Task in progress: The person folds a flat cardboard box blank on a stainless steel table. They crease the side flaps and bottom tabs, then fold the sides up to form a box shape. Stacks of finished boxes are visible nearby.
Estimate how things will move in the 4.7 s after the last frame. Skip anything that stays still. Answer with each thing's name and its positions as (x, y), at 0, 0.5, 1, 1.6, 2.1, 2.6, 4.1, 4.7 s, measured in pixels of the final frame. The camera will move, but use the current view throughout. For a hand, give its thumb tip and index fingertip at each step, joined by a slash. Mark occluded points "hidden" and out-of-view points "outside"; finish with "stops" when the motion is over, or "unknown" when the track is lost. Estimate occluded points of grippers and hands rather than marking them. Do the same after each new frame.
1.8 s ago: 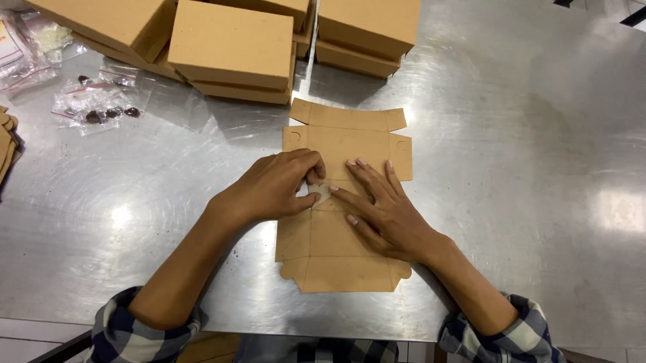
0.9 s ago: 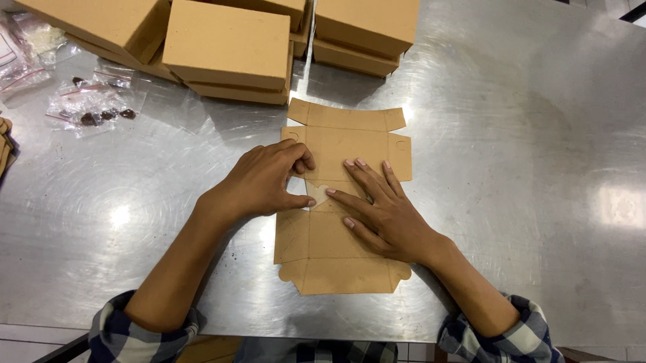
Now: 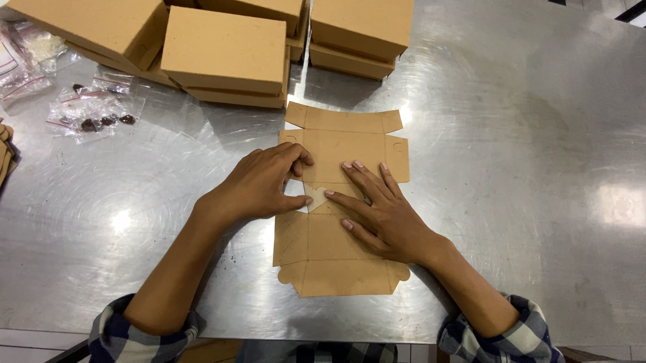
left hand: (303, 203)/(308, 167) (305, 210)/(310, 167) (301, 190)/(310, 165) (307, 207)/(312, 166) (302, 191)/(311, 165) (304, 197)/(311, 165) (306, 203)/(313, 164) (304, 193)/(312, 164)

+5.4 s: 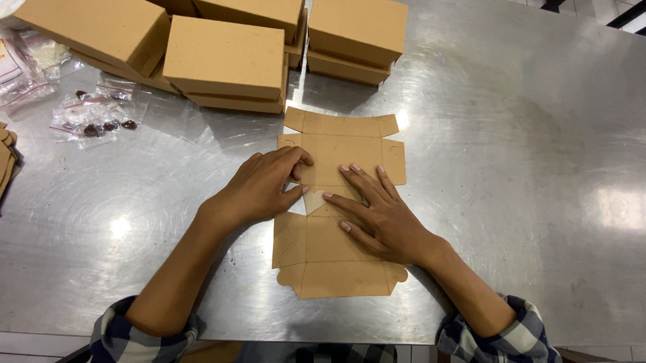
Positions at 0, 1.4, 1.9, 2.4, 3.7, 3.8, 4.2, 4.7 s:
flat brown cardboard box blank: (340, 203) (346, 205) (357, 191) (348, 174) (323, 206) (322, 209) (321, 224) (321, 225)
left hand: (301, 189)/(307, 166) (306, 213)/(312, 205) (301, 149)/(304, 143) (299, 137)/(294, 137) (360, 248)/(355, 188) (361, 250)/(355, 189) (367, 252)/(364, 175) (363, 233)/(356, 176)

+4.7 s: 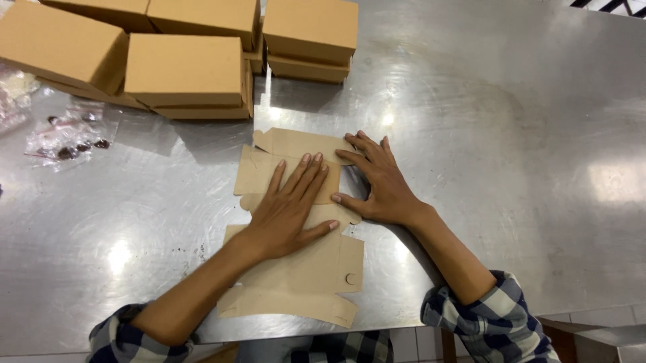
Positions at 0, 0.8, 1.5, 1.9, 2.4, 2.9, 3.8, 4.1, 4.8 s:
left hand: (338, 224)/(327, 170) (327, 194)/(325, 161) (327, 200)/(325, 160) stops
right hand: (333, 198)/(334, 153) (331, 165)/(329, 124) (331, 206)/(327, 124) (330, 181)/(327, 125) (330, 182)/(328, 125) (329, 203)/(327, 125) (330, 181)/(328, 125) (330, 199)/(328, 126) (333, 164)/(326, 126)

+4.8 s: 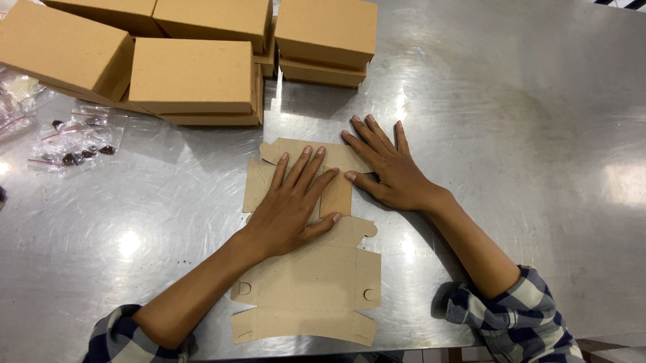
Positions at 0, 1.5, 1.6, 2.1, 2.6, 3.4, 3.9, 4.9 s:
right hand: (345, 176)/(339, 134) (345, 173)/(340, 134) (344, 176)/(340, 135) (339, 203)/(341, 135) (341, 215)/(341, 135) (343, 180)/(340, 134) (340, 216)/(340, 134) (344, 191)/(340, 136)

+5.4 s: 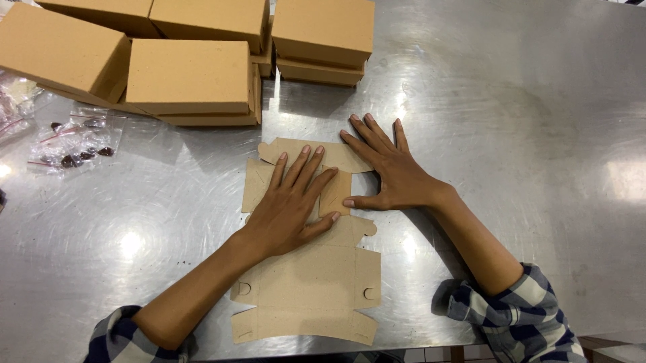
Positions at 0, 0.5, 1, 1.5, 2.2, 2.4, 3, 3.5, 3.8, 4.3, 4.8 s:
right hand: (343, 210)/(339, 134) (342, 208)/(339, 135) (345, 177)/(339, 134) (339, 212)/(339, 134) (342, 192)/(340, 133) (341, 193)/(339, 134) (341, 193)/(340, 133) (342, 187)/(339, 133) (342, 193)/(338, 134) (341, 208)/(338, 134) (344, 183)/(334, 136)

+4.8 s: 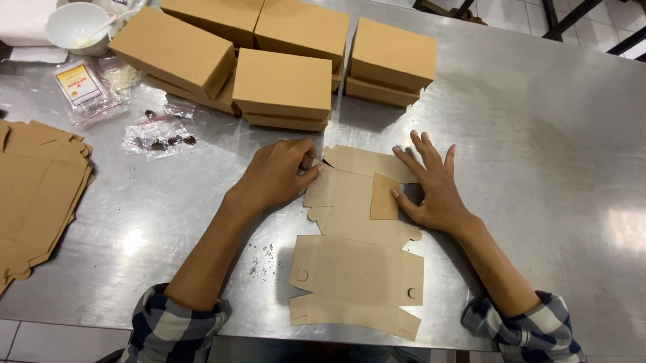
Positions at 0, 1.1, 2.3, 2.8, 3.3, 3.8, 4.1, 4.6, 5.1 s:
left hand: (317, 170)/(311, 162) (342, 183)/(353, 169) (340, 203)/(349, 159) (339, 184)/(348, 158) (339, 179)/(346, 158) (341, 201)/(349, 156) (342, 202)/(349, 157) (340, 188)/(348, 157) (339, 183)/(346, 158)
right hand: (393, 191)/(391, 149) (371, 217)/(355, 191) stops

